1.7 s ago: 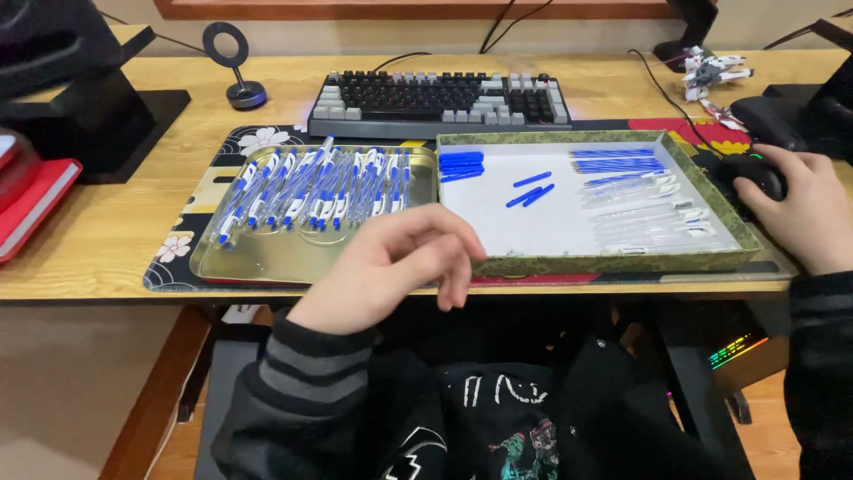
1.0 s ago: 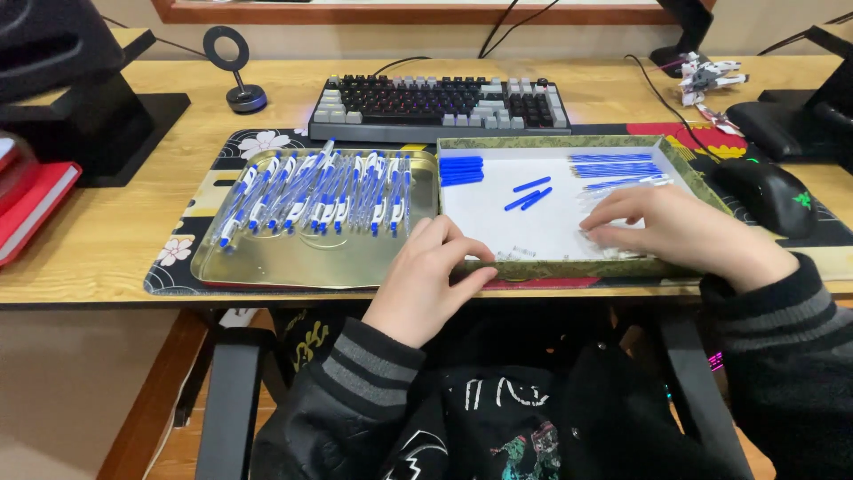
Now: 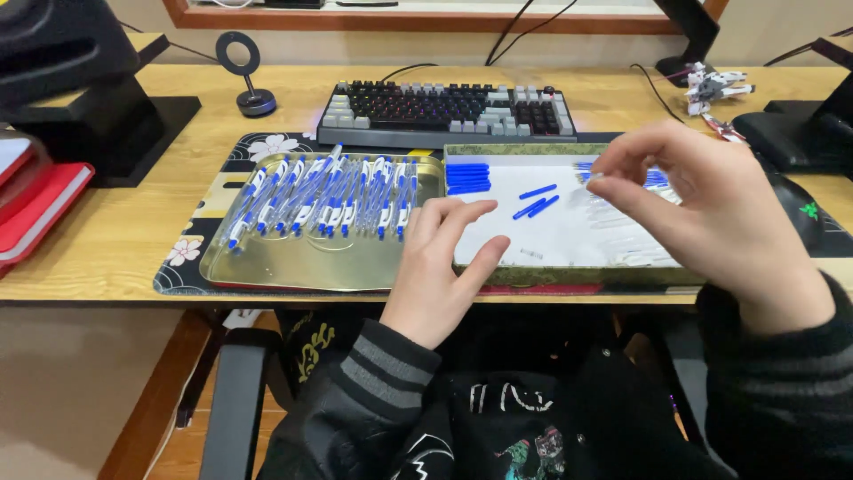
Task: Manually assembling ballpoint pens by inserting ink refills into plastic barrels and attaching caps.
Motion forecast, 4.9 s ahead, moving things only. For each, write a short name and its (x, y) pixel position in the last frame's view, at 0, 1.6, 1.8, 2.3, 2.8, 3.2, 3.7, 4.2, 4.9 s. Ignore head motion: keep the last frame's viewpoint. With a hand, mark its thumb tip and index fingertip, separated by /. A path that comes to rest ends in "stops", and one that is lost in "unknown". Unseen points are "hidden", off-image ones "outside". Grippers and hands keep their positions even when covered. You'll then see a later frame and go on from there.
clear pen barrel with white clip: (626, 181) (489, 167) (488, 169) (465, 175) (427, 244) (474, 242) (470, 234) (474, 253) (471, 250)
small metal spring: (530, 253) (530, 253) (530, 253) (530, 253) (530, 254) (529, 254) (518, 247) (505, 237) (502, 235)
left hand: (500, 241)/(495, 208) (469, 220)/(461, 211) (466, 226)/(462, 216) (437, 213)/(431, 201) (409, 191)/(418, 190) (487, 241)/(488, 229) (481, 229)/(489, 226) (500, 248)/(502, 227) (499, 242)/(498, 226)

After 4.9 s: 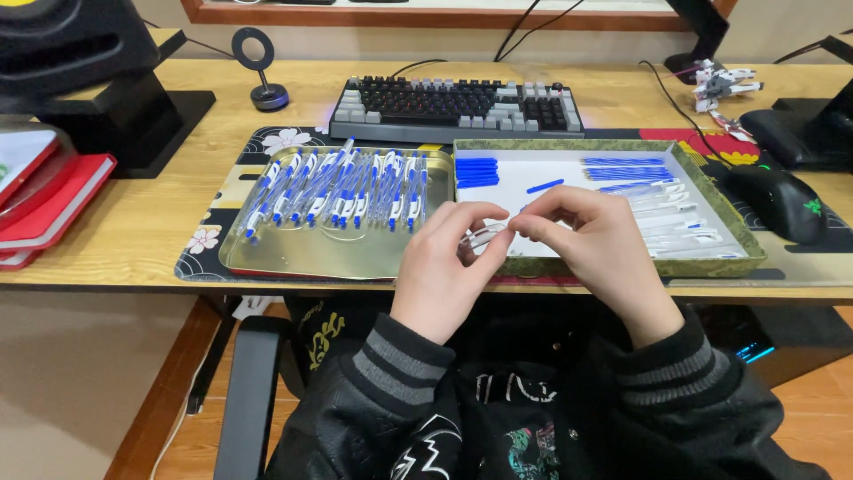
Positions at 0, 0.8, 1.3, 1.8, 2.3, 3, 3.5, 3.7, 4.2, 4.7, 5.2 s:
blue ink refill: hidden hidden (602, 169) (569, 136) (556, 238) (572, 216) (483, 235) hidden hidden hidden hidden
left hand: (507, 233)/(506, 217) (501, 233)/(508, 232) (501, 236)/(506, 234) (498, 234)/(509, 229) (505, 239)/(511, 234) (502, 241)/(503, 243) (497, 235)/(501, 226) (495, 235)/(498, 227) (499, 237)/(502, 230) (498, 238)/(503, 231) (506, 242)/(515, 233)
right hand: (515, 221)/(515, 221) (606, 164)/(611, 167) (615, 177)/(612, 176) (589, 155)/(583, 149) (554, 243)/(545, 231) (601, 197)/(582, 212) (526, 230)/(514, 187) (509, 225)/(508, 212) (547, 210)/(533, 201) (545, 214)/(546, 212) (560, 228)/(555, 179)

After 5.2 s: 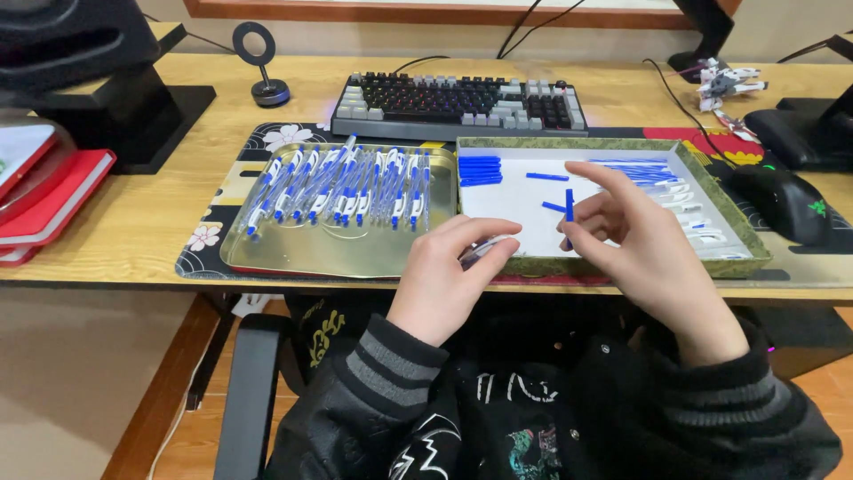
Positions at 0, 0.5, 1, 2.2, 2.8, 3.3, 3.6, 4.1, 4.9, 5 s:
clear pen barrel with white clip: (480, 249) (475, 253) (489, 255) (496, 256) (497, 257) (497, 258) (500, 257) (503, 257) (499, 256) (507, 250)
blue pen plunger cap: (569, 207) (572, 235) (561, 234) (550, 232) (553, 236) (553, 237) (553, 237) (543, 242) (537, 241) (545, 232)
left hand: (511, 243)/(520, 233) (512, 241)/(523, 233) (524, 251)/(531, 247) (526, 251)/(530, 246) (531, 256)/(539, 246) (534, 258)/(541, 248) (535, 258)/(540, 250) (536, 256)/(543, 248) (531, 250)/(537, 247) (532, 253)/(532, 239)
right hand: (565, 229)/(560, 180) (547, 238)/(542, 223) (541, 248)/(542, 243) (575, 229)/(572, 223) (577, 228)/(579, 225) (579, 229)/(579, 225) (577, 230)/(576, 224) (555, 244)/(561, 242) (544, 247)/(536, 243) (556, 237)/(548, 232)

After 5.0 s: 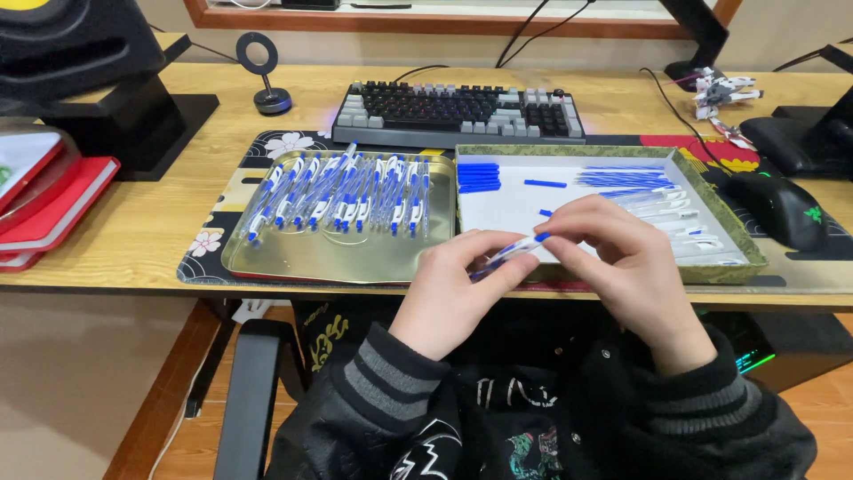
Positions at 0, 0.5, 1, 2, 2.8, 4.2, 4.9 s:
clear pen barrel with white clip: (504, 256) (519, 257) (534, 247) (405, 177) hidden hidden hidden
blue pen plunger cap: (541, 237) (568, 250) (577, 237) (439, 140) hidden hidden hidden
left hand: (529, 259)/(529, 244) (514, 264)/(519, 253) (514, 258)/(528, 246) (406, 198)/(409, 174) (302, 204)/(297, 187) (299, 199)/(303, 187) (296, 190)/(311, 179)
right hand: (552, 243)/(544, 238) (571, 229)/(542, 248) (591, 205)/(534, 227) (594, 197)/(562, 200) (593, 204)/(570, 215) (606, 214)/(607, 210) (615, 208)/(614, 204)

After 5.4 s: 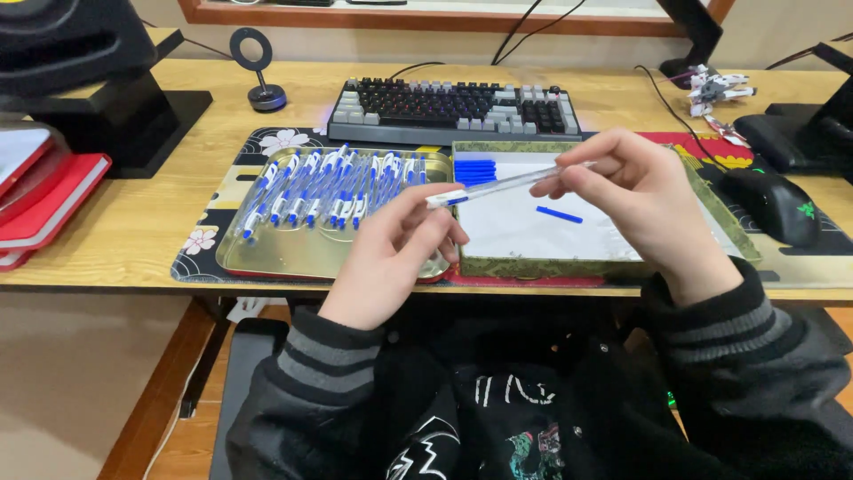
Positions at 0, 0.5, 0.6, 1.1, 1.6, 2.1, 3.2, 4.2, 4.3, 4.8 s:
clear pen barrel with white clip: (504, 184) (459, 204) (437, 216) (430, 223) (431, 224) (426, 221) (399, 254) (465, 249) (468, 249) (470, 257)
left hand: (440, 211)/(458, 192) (436, 204)/(449, 181) (413, 191)/(427, 184) (420, 197)/(426, 201) (418, 200)/(431, 200) (413, 194)/(425, 196) (412, 196)/(410, 228) (483, 252)/(498, 243) (487, 254)/(500, 239) (494, 250)/(513, 258)
right hand: (566, 171)/(564, 169) (525, 220)/(507, 220) (512, 228)/(497, 228) (484, 246)/(482, 238) (475, 220)/(472, 213) (467, 244)/(460, 244) (515, 258)/(511, 256) (503, 248)/(517, 246) (507, 232)/(521, 227) (715, 145)/(723, 149)

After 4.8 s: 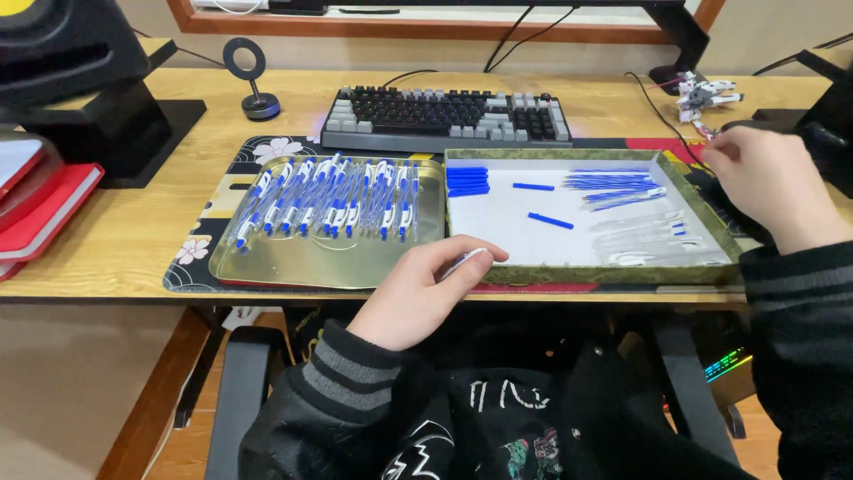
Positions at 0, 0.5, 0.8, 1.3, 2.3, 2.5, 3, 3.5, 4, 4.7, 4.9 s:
clear pen barrel with white clip: (462, 263) (457, 260) (460, 267) (477, 278) (474, 272) (472, 272) hidden hidden hidden hidden hidden
small metal spring: hidden hidden hidden (528, 239) (508, 255) hidden hidden hidden hidden hidden hidden
left hand: (486, 255)/(505, 264) (485, 254)/(503, 254) (491, 259)/(507, 266) (513, 269)/(517, 278) (506, 262)/(518, 270) (504, 261)/(513, 274) (506, 262)/(520, 271) (485, 244)/(505, 252) (492, 253)/(511, 263) (497, 260)/(516, 270) (499, 261)/(516, 270)
right hand: (703, 150)/(711, 154) (711, 175)/(719, 182) (714, 160)/(718, 168) (539, 238)/(535, 237) (519, 266)/(512, 262) (513, 265)/(503, 252) (517, 268)/(514, 246) (731, 159)/(742, 163) (653, 167)/(656, 159) (611, 180)/(609, 184) (614, 181)/(616, 179)

